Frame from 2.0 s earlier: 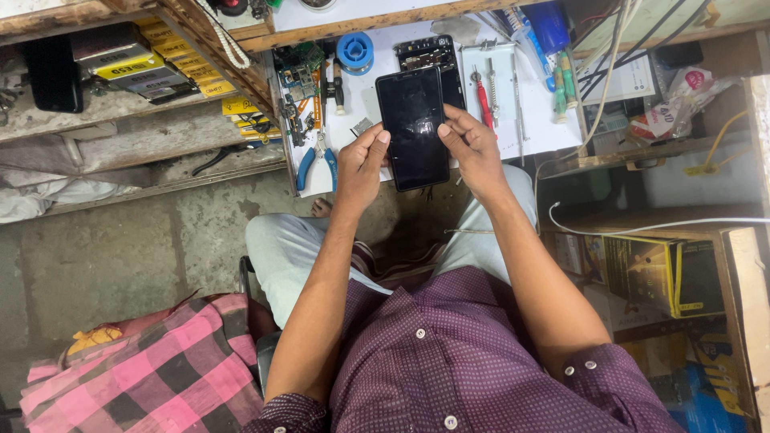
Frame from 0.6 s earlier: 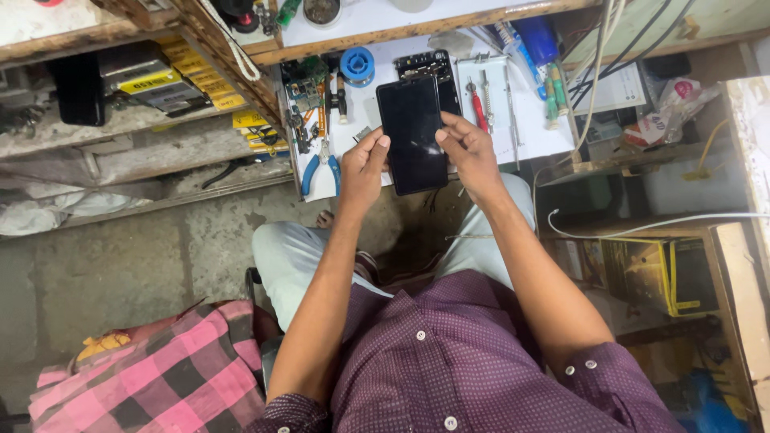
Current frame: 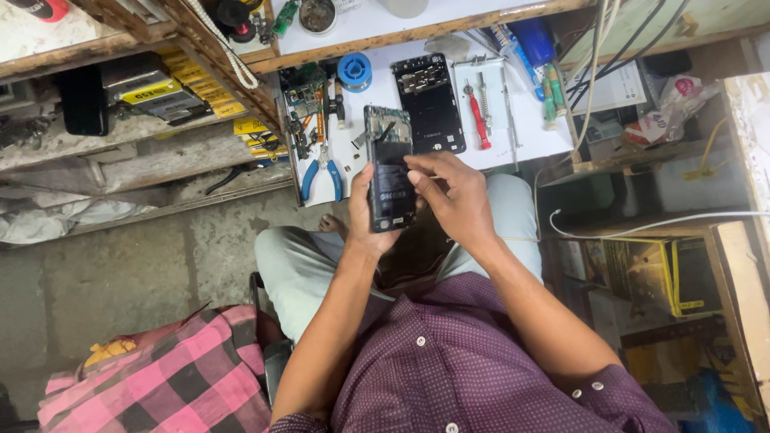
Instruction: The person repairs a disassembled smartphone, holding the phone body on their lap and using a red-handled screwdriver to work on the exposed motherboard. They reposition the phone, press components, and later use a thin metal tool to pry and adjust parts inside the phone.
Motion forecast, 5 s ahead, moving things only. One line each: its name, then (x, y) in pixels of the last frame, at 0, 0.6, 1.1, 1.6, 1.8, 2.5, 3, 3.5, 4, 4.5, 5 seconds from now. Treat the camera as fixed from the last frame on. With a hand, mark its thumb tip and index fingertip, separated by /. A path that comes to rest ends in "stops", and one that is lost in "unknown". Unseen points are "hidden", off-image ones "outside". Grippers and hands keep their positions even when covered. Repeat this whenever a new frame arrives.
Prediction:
opened smartphone body: (390, 168) (413, 194) (416, 200) (418, 204) (418, 205) (419, 209) (416, 203) (423, 207) (425, 206) stops
thin black film sheet: (392, 152) (406, 178) hidden hidden hidden hidden (416, 189) (428, 192) (422, 192) (430, 191) (431, 187)
left hand: (369, 164)/(404, 163) (396, 184)/(419, 184) (396, 180)/(406, 176) (399, 182)/(411, 175) (399, 182)/(410, 175) (402, 193)/(411, 180) (410, 197)/(409, 169) (420, 202)/(419, 173) (420, 211)/(419, 171) (422, 211)/(418, 168) (421, 197)/(412, 168)
right hand: (413, 174)/(408, 158) (415, 182)/(413, 162) (415, 184)/(414, 175) (420, 181)/(415, 172) (422, 187)/(413, 176) (425, 190)/(415, 180) (435, 190)/(433, 171) (418, 197)/(417, 185) (423, 192)/(422, 185) (451, 172)/(444, 167) (442, 204)/(453, 167)

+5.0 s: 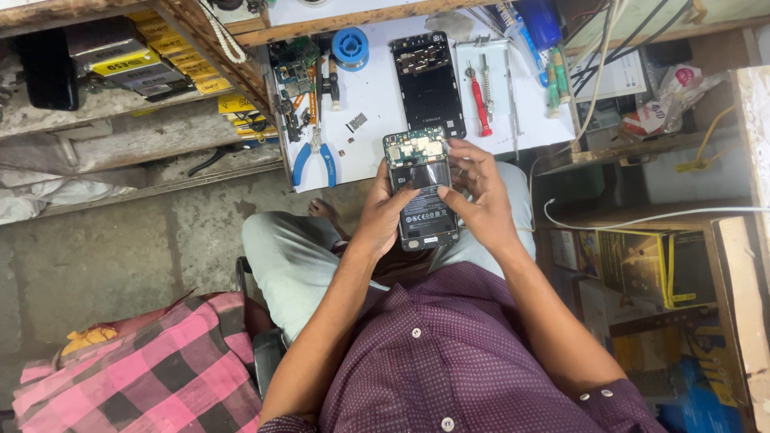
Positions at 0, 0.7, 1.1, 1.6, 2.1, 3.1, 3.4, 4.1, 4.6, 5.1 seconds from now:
opened smartphone body: (421, 189) (421, 189) (421, 189) (422, 188) (419, 189) (427, 196) (427, 197) (433, 202) (424, 194) (428, 195)
thin black film sheet: (428, 174) (443, 170) (456, 163) (467, 159) (484, 150) (428, 152) (428, 154) (427, 156) (422, 212) (433, 218)
left hand: (417, 185)/(409, 154) (422, 181)/(414, 156) (422, 185)/(413, 156) (424, 185)/(414, 156) (423, 185)/(412, 158) (431, 192)/(425, 165) (424, 192)/(423, 165) (429, 195)/(429, 168) (395, 167)/(417, 157) (432, 208)/(421, 158)
right hand: (440, 193)/(453, 153) (439, 182)/(447, 176) (450, 178)/(454, 171) (462, 174)/(466, 176) (481, 161)/(487, 161) (443, 173)/(427, 147) (449, 175)/(424, 151) (440, 156)/(443, 145) (434, 211)/(433, 200) (440, 211)/(442, 200)

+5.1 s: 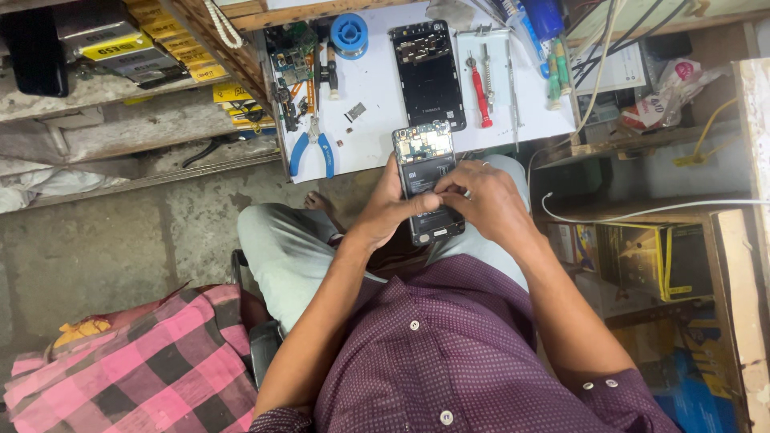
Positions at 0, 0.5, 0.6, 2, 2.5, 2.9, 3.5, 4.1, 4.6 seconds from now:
opened smartphone body: (428, 183) (424, 173) (426, 174) (406, 168) (378, 165) (377, 172) (379, 168) (386, 172) (386, 171)
thin black film sheet: (433, 207) (432, 197) (433, 198) (417, 195) (430, 126) (424, 50) (423, 56) stops
left hand: (433, 196)/(421, 146) (425, 185)/(411, 140) (427, 187)/(414, 144) (413, 184)/(411, 156) (382, 179)/(387, 153) (383, 183)/(384, 155) (387, 182)/(393, 157) (380, 175)/(398, 159) (371, 170)/(399, 158)
right hand: (440, 200)/(443, 188) (441, 194)/(462, 145) (442, 193)/(451, 159) (426, 187)/(430, 174) (450, 129)/(451, 128) (442, 38)/(446, 32) (426, 168)/(423, 156) (437, 193)/(420, 188) (434, 200)/(420, 189)

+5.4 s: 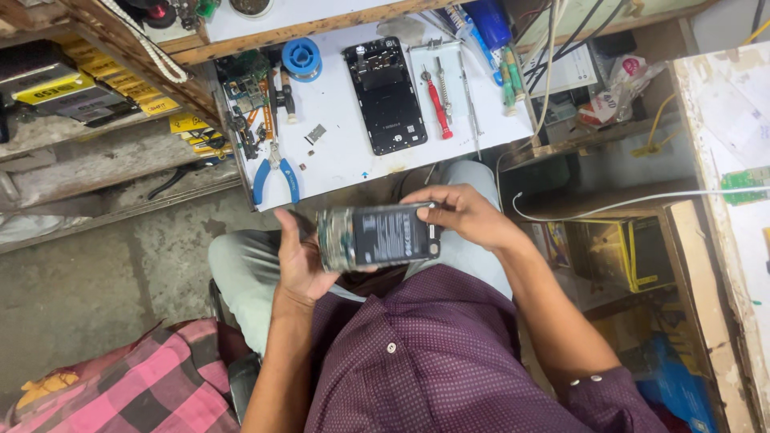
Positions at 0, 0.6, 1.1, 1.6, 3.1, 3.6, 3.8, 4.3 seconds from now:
opened smartphone body: (379, 237) (380, 249) (377, 241) (368, 240) (379, 205) stops
thin metal pry tool: (469, 106) (469, 106) (473, 105) (468, 96) (449, 192) stops
left hand: (280, 216)/(355, 216) (373, 246)/(385, 239) (366, 239)/(377, 228) (357, 238)/(368, 229) (377, 209)/(376, 193) stops
right hand: (418, 215)/(403, 204) (457, 147)/(459, 134) (484, 126)/(479, 99) (476, 120)/(473, 84) (419, 181)/(416, 170) (413, 184)/(409, 174) stops

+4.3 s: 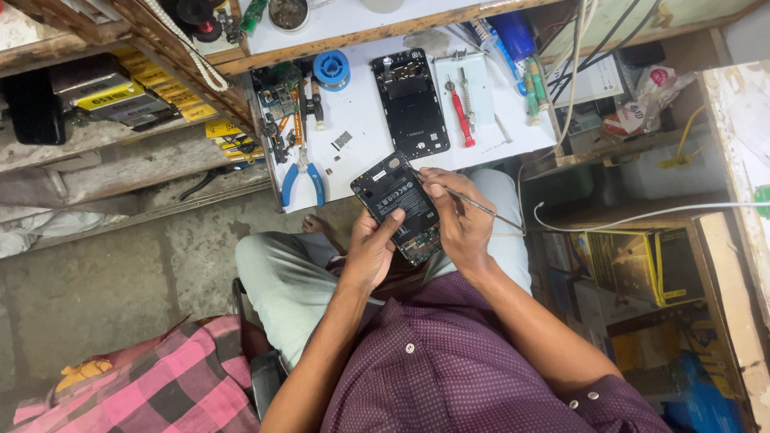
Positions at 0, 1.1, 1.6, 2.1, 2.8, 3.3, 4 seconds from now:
opened smartphone body: (399, 207) (400, 209) (403, 209) (400, 214) (408, 220) (411, 228) (416, 239)
thin metal pry tool: (469, 201) (465, 215) (472, 178) (495, 177) (470, 186) (467, 177) (464, 153)
left hand: (399, 211)/(398, 196) (401, 216)/(403, 202) (403, 219)/(405, 202) (400, 213)/(390, 187) (407, 219)/(395, 186) (409, 225)/(398, 189) (415, 234)/(407, 197)
right hand: (434, 187)/(430, 179) (429, 191)/(427, 182) (446, 174)/(434, 171) (451, 177)/(448, 171) (430, 187)/(429, 180) (430, 185)/(427, 179) (439, 175)/(438, 172)

